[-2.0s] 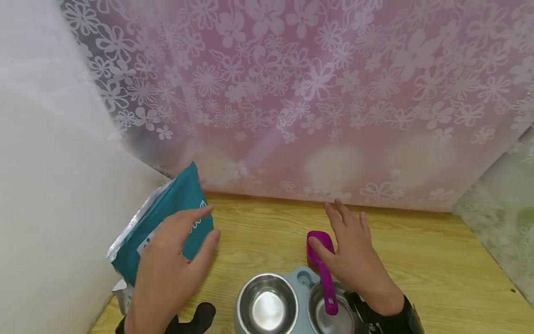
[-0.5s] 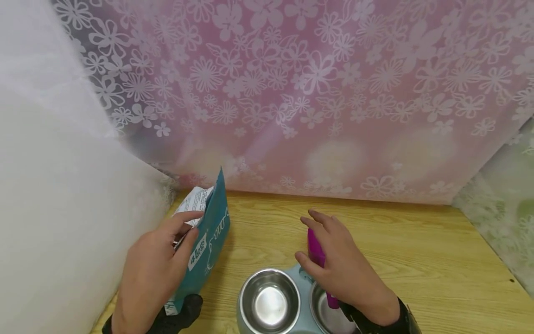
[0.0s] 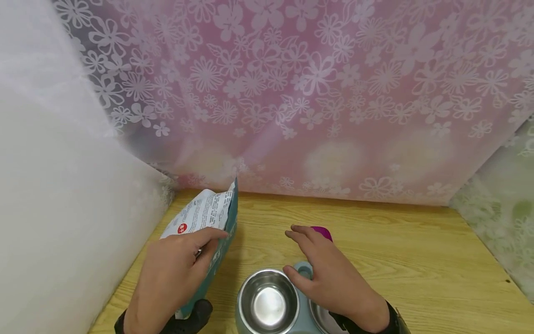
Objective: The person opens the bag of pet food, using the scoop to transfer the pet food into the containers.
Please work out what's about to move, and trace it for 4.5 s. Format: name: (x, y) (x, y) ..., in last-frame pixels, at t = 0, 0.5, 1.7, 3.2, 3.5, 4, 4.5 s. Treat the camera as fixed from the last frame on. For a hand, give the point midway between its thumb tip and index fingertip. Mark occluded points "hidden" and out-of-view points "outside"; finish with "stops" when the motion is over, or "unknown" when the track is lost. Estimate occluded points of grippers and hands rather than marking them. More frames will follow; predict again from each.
teal and white pet food bag: (200, 243) (200, 242) (215, 255) (217, 253) (216, 253) (228, 255) (227, 254)
left hand: (228, 240) (241, 249) (233, 243) (250, 266) (249, 267) (222, 253) (212, 247)
right hand: (288, 249) (274, 260) (261, 276) (256, 284) (257, 283) (261, 287) (263, 295)

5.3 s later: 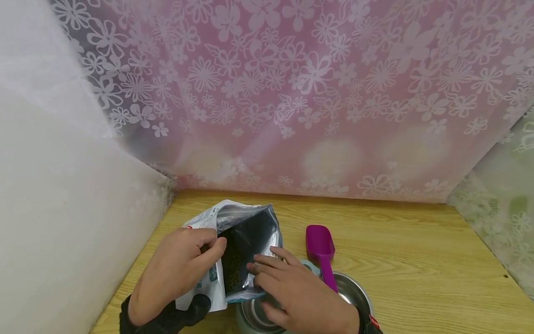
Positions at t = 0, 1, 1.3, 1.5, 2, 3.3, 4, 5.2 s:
magenta plastic scoop: (323, 256) (323, 256) (323, 256) (323, 256) (321, 260) (330, 229) (326, 223) (289, 254)
left hand: (219, 249) (224, 251) (225, 252) (226, 253) (225, 253) (224, 254) (223, 253) (230, 254)
right hand: (258, 291) (269, 292) (268, 292) (267, 293) (327, 267) (358, 238) (396, 217) (321, 244)

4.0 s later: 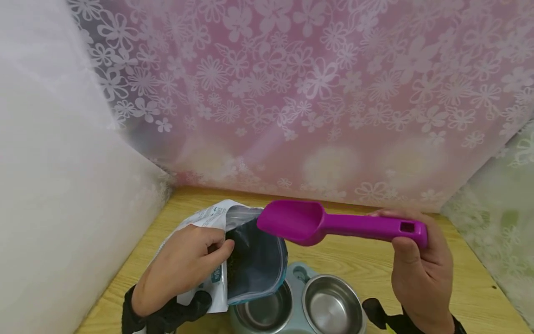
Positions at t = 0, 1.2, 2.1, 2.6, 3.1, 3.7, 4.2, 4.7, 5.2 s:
magenta plastic scoop: (330, 225) (292, 254) (269, 257) (261, 259) (259, 258) (258, 257) (256, 264) (253, 262) (245, 260)
right hand: (398, 222) (324, 245) (280, 255) (273, 260) (269, 258) (269, 260) (265, 260) (262, 262) (257, 260)

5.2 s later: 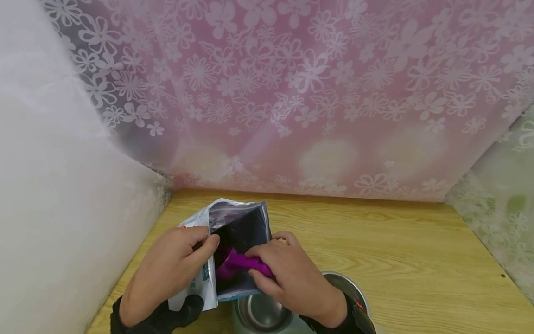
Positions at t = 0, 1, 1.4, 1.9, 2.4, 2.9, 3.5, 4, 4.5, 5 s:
teal and white pet food bag: (221, 252) (211, 251) (212, 253) (211, 253) (211, 254) (208, 254) (202, 256) (206, 252) stops
magenta plastic scoop: (240, 263) (234, 247) (237, 240) (242, 238) (250, 238) (257, 241) (266, 245) (320, 247) (376, 275) (353, 291)
left hand: (212, 247) (194, 242) (196, 242) (196, 242) (196, 242) (191, 241) stops
right hand: (252, 263) (260, 251) (267, 245) (277, 239) (295, 233) (305, 236) (323, 241) (396, 251) (462, 275) (415, 282)

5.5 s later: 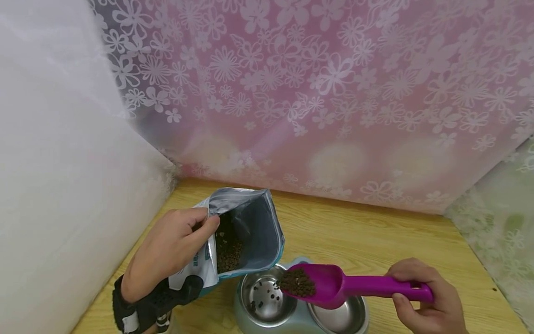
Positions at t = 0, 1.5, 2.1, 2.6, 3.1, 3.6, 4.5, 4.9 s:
magenta plastic scoop: (347, 286) (330, 281) (328, 291) (362, 263) (349, 232) (314, 239) (284, 240) (280, 241)
right hand: (394, 279) (358, 285) (369, 291) (442, 245) (442, 224) (384, 237) (318, 235) (306, 238)

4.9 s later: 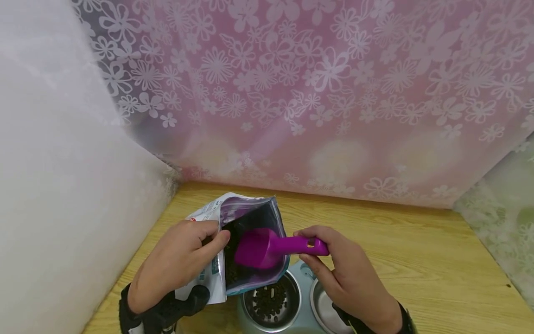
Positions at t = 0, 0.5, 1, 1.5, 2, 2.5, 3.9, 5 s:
magenta plastic scoop: (275, 247) (265, 251) (257, 256) (256, 256) (256, 259) (253, 257) (278, 240) (301, 243)
right hand: (302, 242) (283, 260) (267, 263) (270, 259) (270, 258) (264, 261) (323, 236) (363, 237)

